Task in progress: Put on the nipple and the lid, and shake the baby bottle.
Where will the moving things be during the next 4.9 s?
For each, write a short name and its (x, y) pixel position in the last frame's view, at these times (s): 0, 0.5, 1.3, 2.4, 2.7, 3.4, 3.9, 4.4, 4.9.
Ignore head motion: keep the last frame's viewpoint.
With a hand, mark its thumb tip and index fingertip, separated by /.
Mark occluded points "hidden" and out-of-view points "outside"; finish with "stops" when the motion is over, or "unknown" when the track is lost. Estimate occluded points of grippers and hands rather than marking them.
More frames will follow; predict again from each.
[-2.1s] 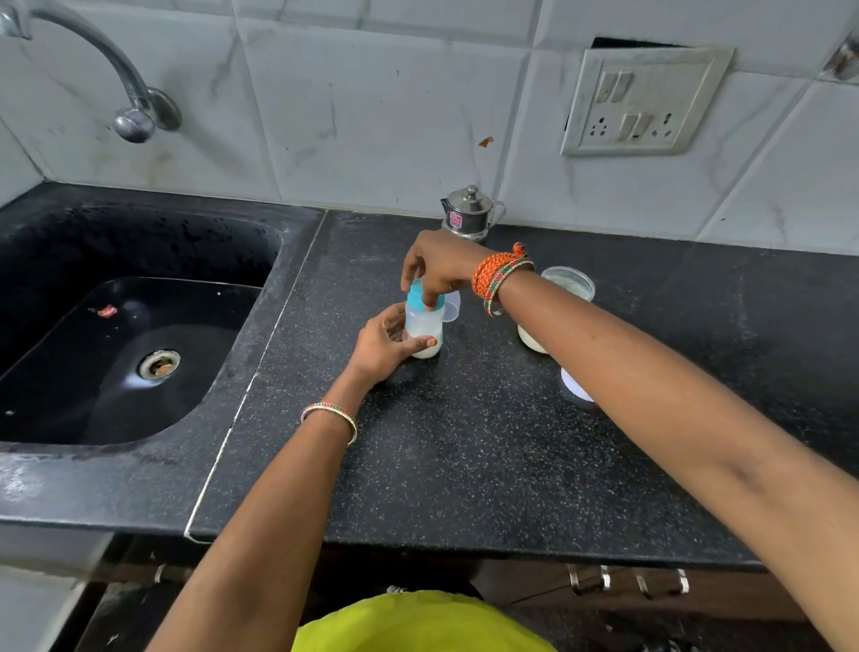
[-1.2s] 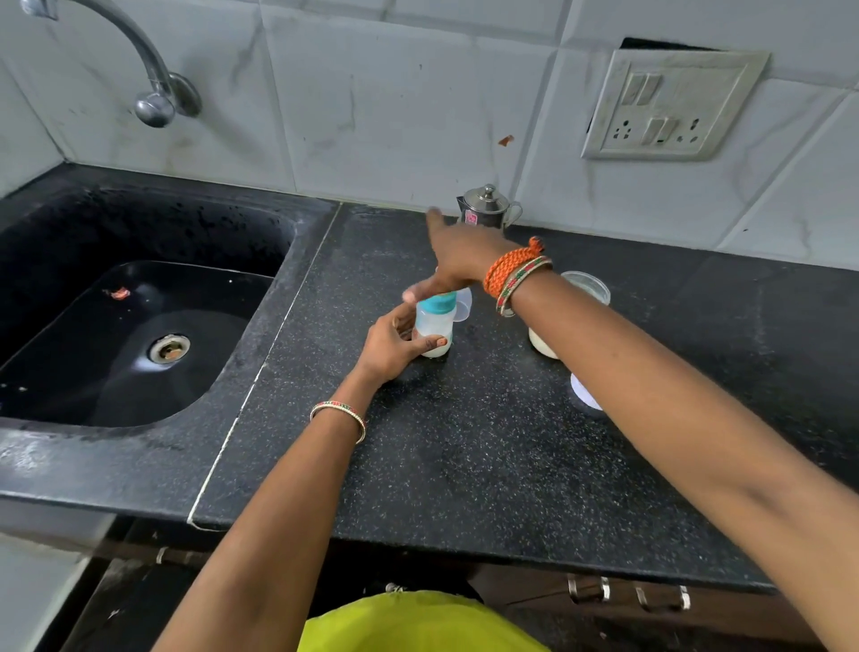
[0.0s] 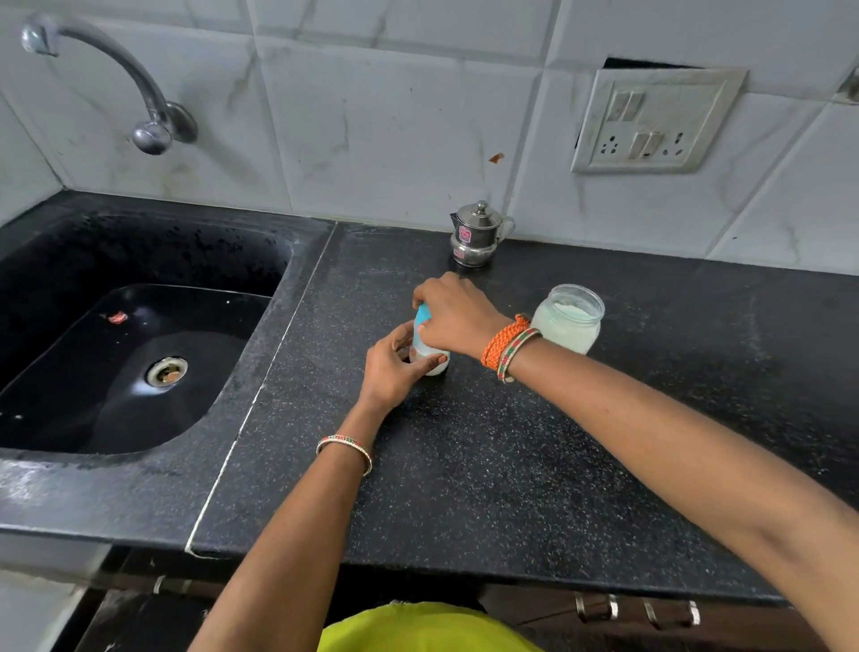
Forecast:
baby bottle with colorful print: (428, 352) (428, 361) (427, 350) (419, 346) (412, 351) (429, 342) (454, 350) (557, 231) (490, 246)
bottle nipple with blue ring: (424, 315) (426, 316) (430, 318) (427, 322) (427, 324) (432, 318) (478, 316) (622, 231) (538, 209)
clear dome bottle cap: hidden hidden (450, 295) (424, 303) (421, 304) (432, 297) (487, 300) (656, 230) (568, 191)
left hand: (443, 358)/(428, 326) (437, 360)/(423, 354) (435, 365)/(422, 329) (433, 360)/(423, 329) (427, 360)/(421, 321) (427, 352)/(422, 319) (463, 375)/(447, 328) (419, 315)/(395, 288) (400, 305)/(408, 291)
right hand: (425, 323)/(418, 301) (402, 315)/(417, 291) (442, 304)/(445, 283) (419, 312)/(421, 286) (415, 308)/(420, 286) (409, 343)/(440, 273) (444, 342)/(502, 283) (569, 215)/(642, 215) (513, 203)/(566, 180)

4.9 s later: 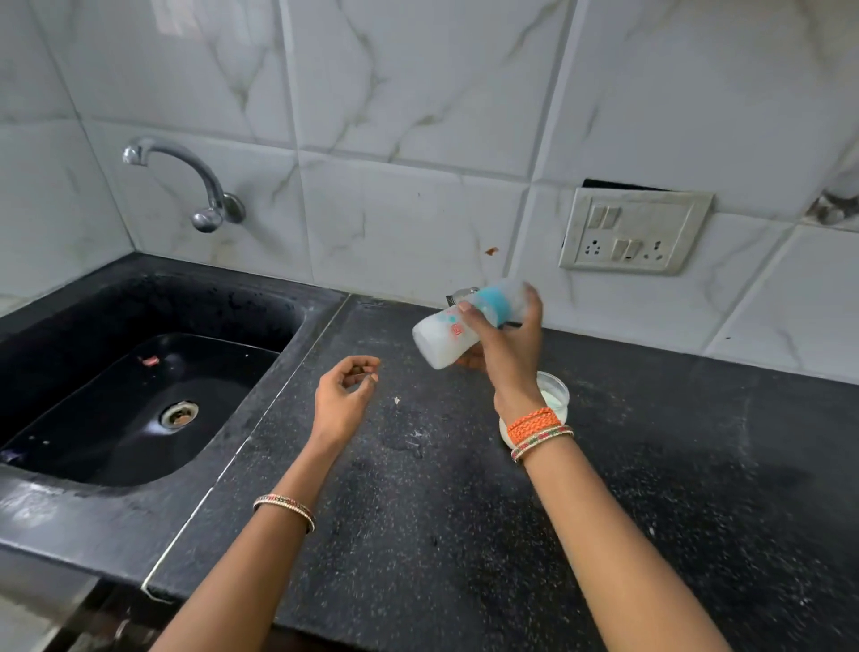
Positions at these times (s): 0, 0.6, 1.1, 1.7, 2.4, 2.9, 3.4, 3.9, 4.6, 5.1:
baby bottle with colorful print: (450, 335) (420, 347) (419, 352) (451, 287) (464, 329) (428, 365) (420, 340) (487, 286) (473, 330) (469, 336)
bottle nipple with blue ring: (493, 307) (445, 308) (446, 318) (492, 255) (507, 308) (445, 325) (438, 293) (544, 274) (519, 307) (514, 319)
clear dome bottle cap: (511, 296) (456, 290) (464, 302) (517, 241) (532, 300) (452, 307) (446, 273) (570, 271) (541, 300) (535, 316)
left hand: (374, 377)/(381, 366) (396, 345)/(413, 346) (408, 353)/(410, 341) (410, 316)/(398, 295) (383, 358)/(390, 345) (414, 349)/(434, 359) (407, 329)/(439, 359) (399, 356)/(411, 358) (390, 362)/(404, 359) (388, 367)/(401, 362)
right hand: (466, 301)/(522, 283) (432, 320)/(461, 276) (447, 309)/(461, 293) (459, 257)/(546, 226) (464, 305)/(538, 284) (419, 330)/(466, 290) (402, 324)/(457, 251) (492, 261)/(567, 258) (479, 304)/(539, 294) (476, 315)/(525, 310)

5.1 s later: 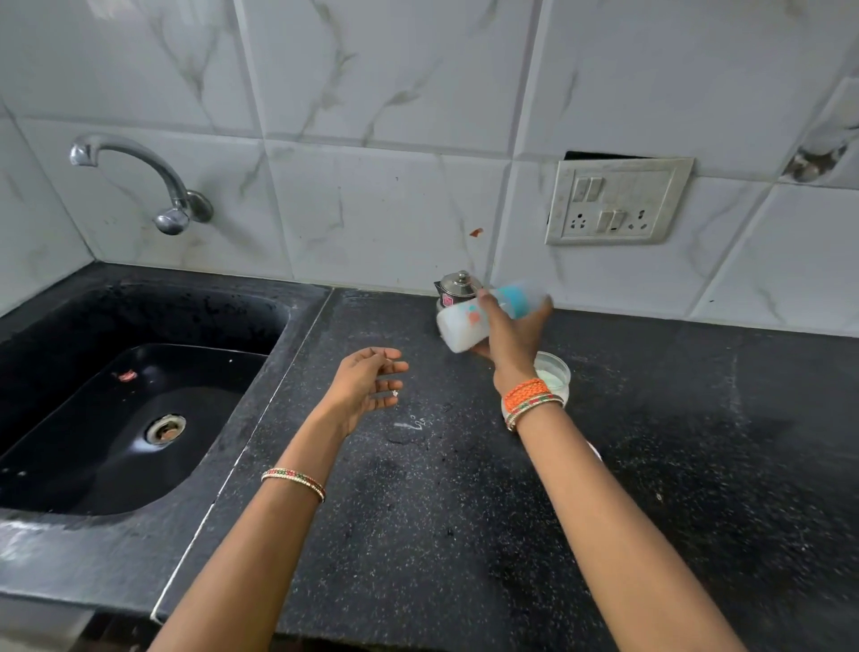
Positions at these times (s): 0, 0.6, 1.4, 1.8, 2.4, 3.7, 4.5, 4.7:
baby bottle with colorful print: (467, 323) (486, 300) (464, 326) (464, 328) (499, 326) (455, 350) (408, 398) (407, 402)
bottle nipple with blue ring: (511, 301) (534, 290) (482, 278) (470, 281) (474, 287) (475, 305) (408, 373) (408, 374)
clear dome bottle cap: (533, 296) (556, 287) (490, 254) (473, 258) (461, 268) (486, 286) (408, 356) (408, 356)
left hand: (386, 362)/(399, 356) (395, 355)/(407, 349) (402, 347)/(413, 343) (406, 346)/(415, 339) (399, 346)/(409, 338) (402, 354)/(410, 347) (371, 380)/(369, 368) (350, 368)/(335, 360)
right hand: (473, 301)/(521, 291) (490, 285)/(542, 280) (460, 310)/(492, 243) (461, 313)/(476, 244) (470, 321)/(459, 240) (460, 312)/(495, 275) (392, 411)/(417, 341) (449, 372)/(471, 321)

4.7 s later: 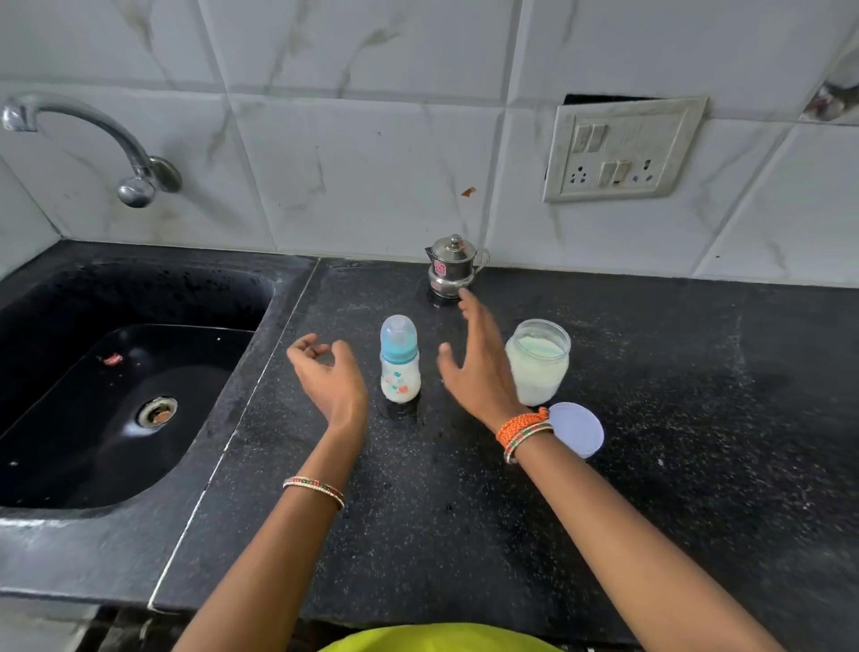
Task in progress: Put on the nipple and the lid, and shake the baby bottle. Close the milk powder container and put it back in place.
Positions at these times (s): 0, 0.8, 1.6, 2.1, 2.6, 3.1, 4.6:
clear milk powder jar: (537, 362) (537, 362) (538, 373) stops
round lavender jar lid: (576, 429) (570, 418) (553, 336) (562, 359) (538, 345) (539, 342) (550, 349)
left hand: (336, 346)/(320, 338) (496, 384)/(483, 352) (549, 388)/(513, 341) (548, 390)/(513, 345) (545, 391)/(512, 349) (562, 393)/(527, 341) (491, 400)/(505, 354)
right hand: (442, 346)/(464, 290) (539, 431)/(579, 393) (531, 363)/(553, 313) (490, 306)/(534, 332) (522, 366)/(517, 317) (511, 350)/(526, 317) (513, 389)/(584, 325)

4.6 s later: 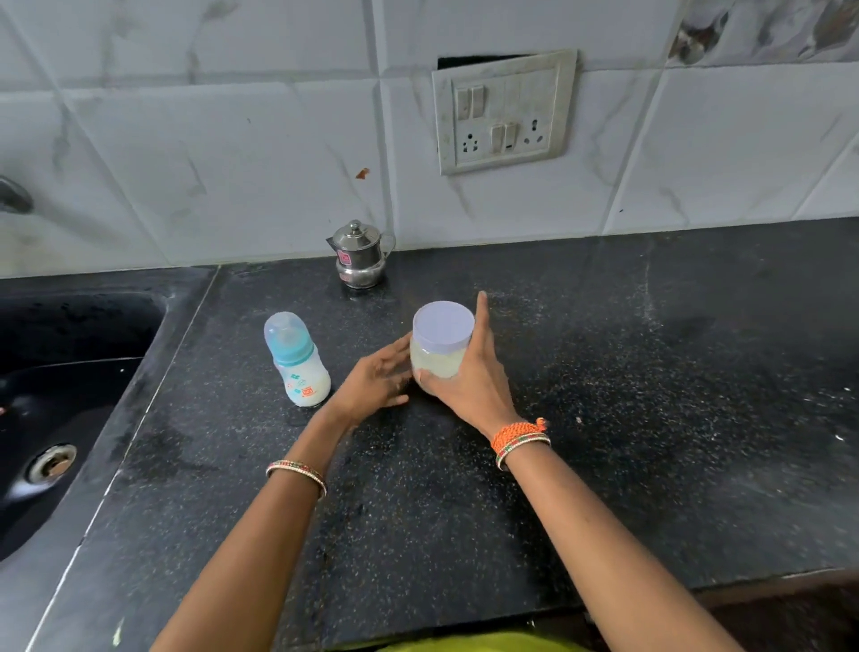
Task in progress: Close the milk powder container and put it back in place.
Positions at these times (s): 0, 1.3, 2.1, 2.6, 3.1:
clear milk powder jar: (440, 354) (442, 250) stops
round lavender jar lid: (443, 324) (444, 219) (431, 219) stops
left hand: (404, 387)/(414, 336) (392, 294)/(403, 277) (381, 298)/(394, 282) (364, 267)/(375, 246) (227, 369)/(236, 355)
right hand: (419, 371)/(481, 294) (450, 260)/(451, 216) (426, 238)/(423, 215) (404, 276)/(412, 219) (287, 386)/(305, 348)

